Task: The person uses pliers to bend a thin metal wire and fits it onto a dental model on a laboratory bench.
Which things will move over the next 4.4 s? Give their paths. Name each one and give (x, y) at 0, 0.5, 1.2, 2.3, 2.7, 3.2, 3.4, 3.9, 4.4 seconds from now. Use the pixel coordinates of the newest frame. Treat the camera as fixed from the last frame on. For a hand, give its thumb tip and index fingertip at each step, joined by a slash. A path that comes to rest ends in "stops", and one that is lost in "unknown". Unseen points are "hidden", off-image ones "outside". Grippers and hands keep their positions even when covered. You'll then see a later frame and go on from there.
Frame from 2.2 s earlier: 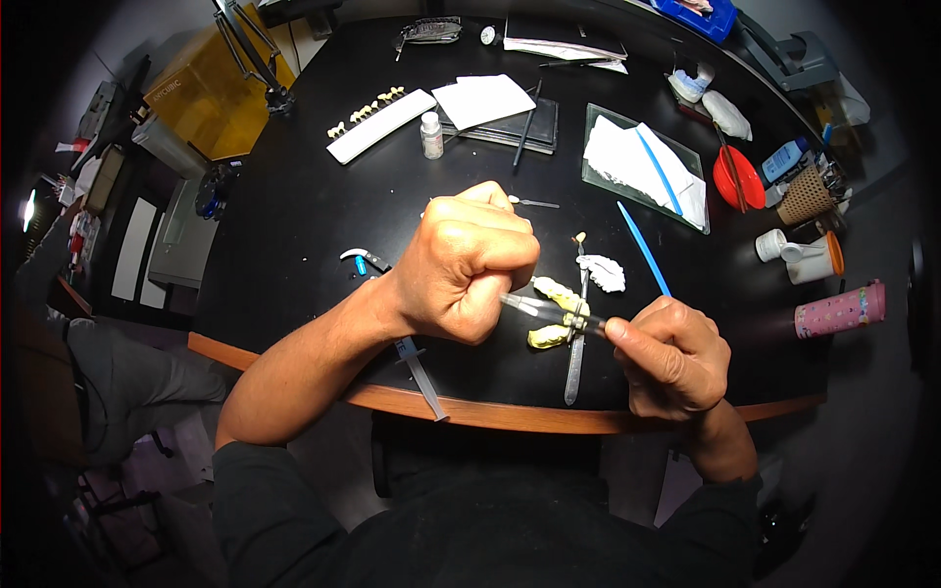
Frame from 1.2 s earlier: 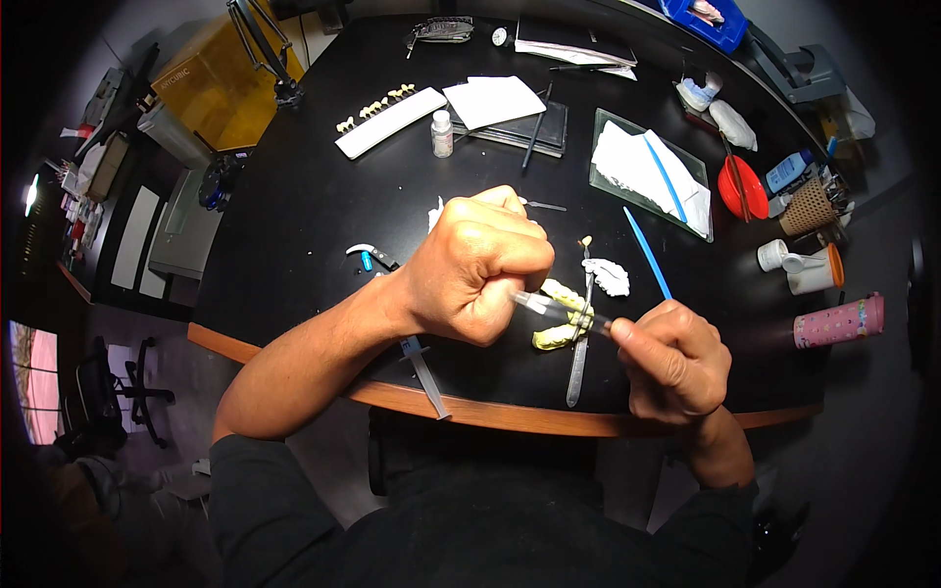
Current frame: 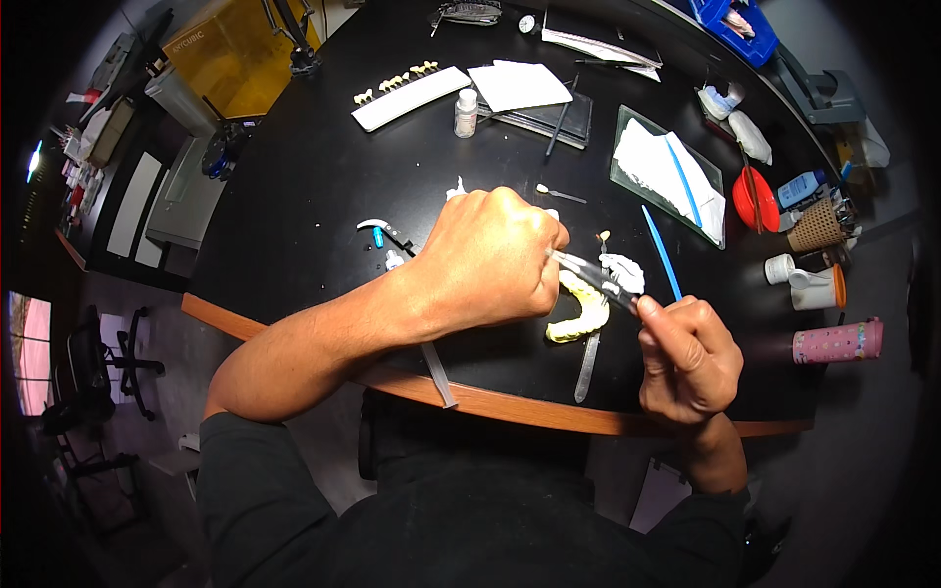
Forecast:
metal pliers with curved tip: (615, 291) (590, 309) (609, 291) (576, 329) (581, 324) (587, 318) (592, 317) (588, 322) (571, 339)
left hand: (524, 252)/(517, 258) (521, 250)/(517, 258) (545, 267)/(519, 273) (527, 280)/(512, 283) (535, 288)/(510, 287) stops
right hand: (624, 330)/(632, 303) (614, 342)/(617, 318) (625, 328)/(639, 296) (607, 354)/(607, 332) (613, 344)/(614, 325) (615, 348)/(616, 327) (616, 344)/(622, 322) (612, 351)/(618, 329) (602, 370)/(602, 343)

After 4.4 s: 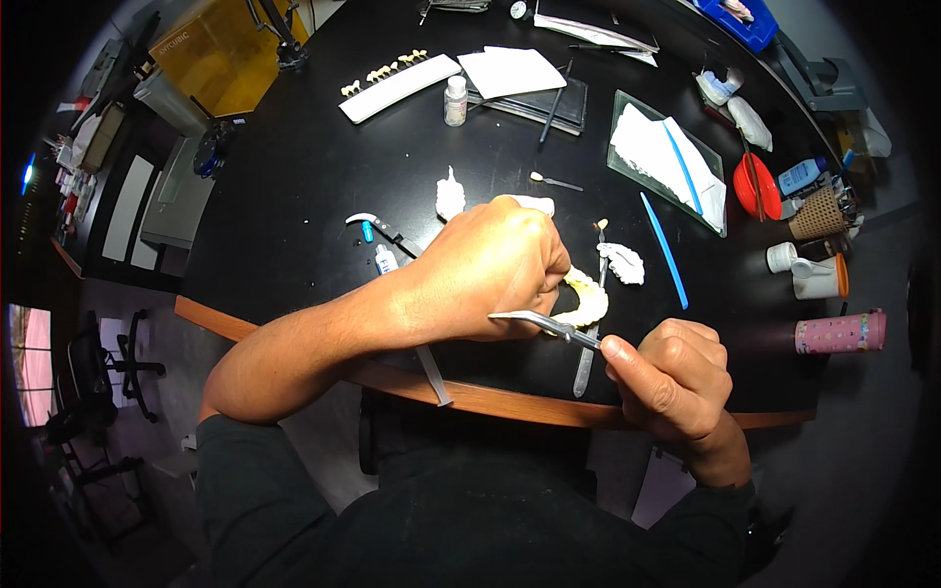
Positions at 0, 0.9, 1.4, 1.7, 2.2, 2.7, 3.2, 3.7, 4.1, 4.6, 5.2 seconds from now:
metal pliers with curved tip: (569, 334) (572, 334) (579, 328) (600, 298) (600, 295) (596, 294) (595, 296) (593, 301) (588, 313) (582, 333) (514, 395)
left hand: (534, 285)/(505, 280) (535, 289)/(504, 280) (535, 277)/(500, 272) (533, 286)/(506, 286) (529, 288)/(506, 287) (527, 280)/(504, 281) (526, 285)/(507, 282) (524, 284)/(508, 285) (527, 283)/(505, 281) (531, 285)/(505, 282) (550, 319)/(529, 311)
right hand: (602, 365)/(602, 339) (610, 360)/(605, 341) (611, 366)/(606, 339) (622, 336)/(626, 314) (618, 332)/(628, 311) (619, 332)/(626, 307) (619, 330)/(626, 309) (619, 334)/(623, 311) (619, 347)/(621, 323) (603, 362)/(613, 334) (549, 394)/(538, 291)

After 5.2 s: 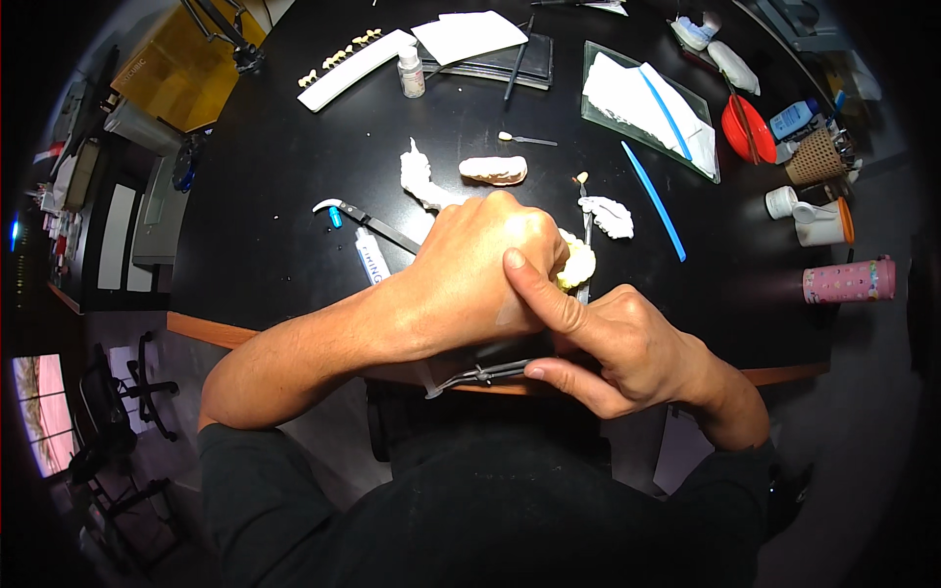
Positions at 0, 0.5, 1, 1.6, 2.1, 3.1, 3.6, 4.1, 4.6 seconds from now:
metal pliers with curved tip: (500, 372) (504, 373) (599, 207) (645, 157) (649, 141) (648, 147) (643, 156) (641, 159) (645, 166)
paste syringe with blue cap: (375, 265) (375, 265) (375, 265) (370, 297) (360, 297) stops
left hand: (535, 285)/(511, 280) (527, 259)/(500, 262) (480, 148)/(435, 159) (392, 286)/(353, 307) outside outside outside outside outside
right hand: (541, 366)/(512, 257) (538, 370)/(493, 297) (648, 235)/(628, 188) (681, 186)/(664, 167) (684, 170)/(671, 151) (681, 176)/(671, 153) (676, 178)/(667, 161) (674, 181)/(661, 161) (677, 183)/(667, 167)

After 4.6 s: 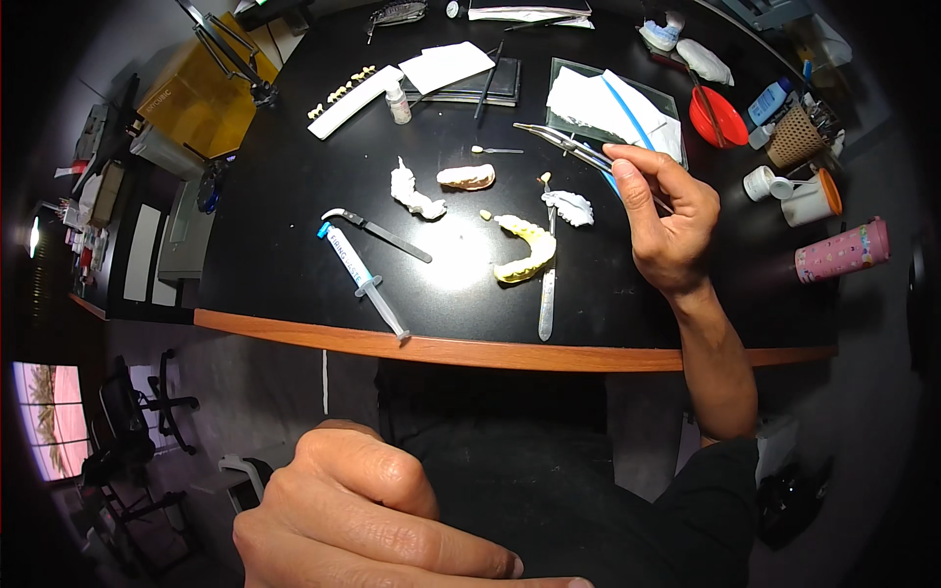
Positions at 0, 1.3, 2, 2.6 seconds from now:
left hand: outside (496, 312)/(481, 312) (478, 342)/(448, 342) (406, 325)/(397, 319)

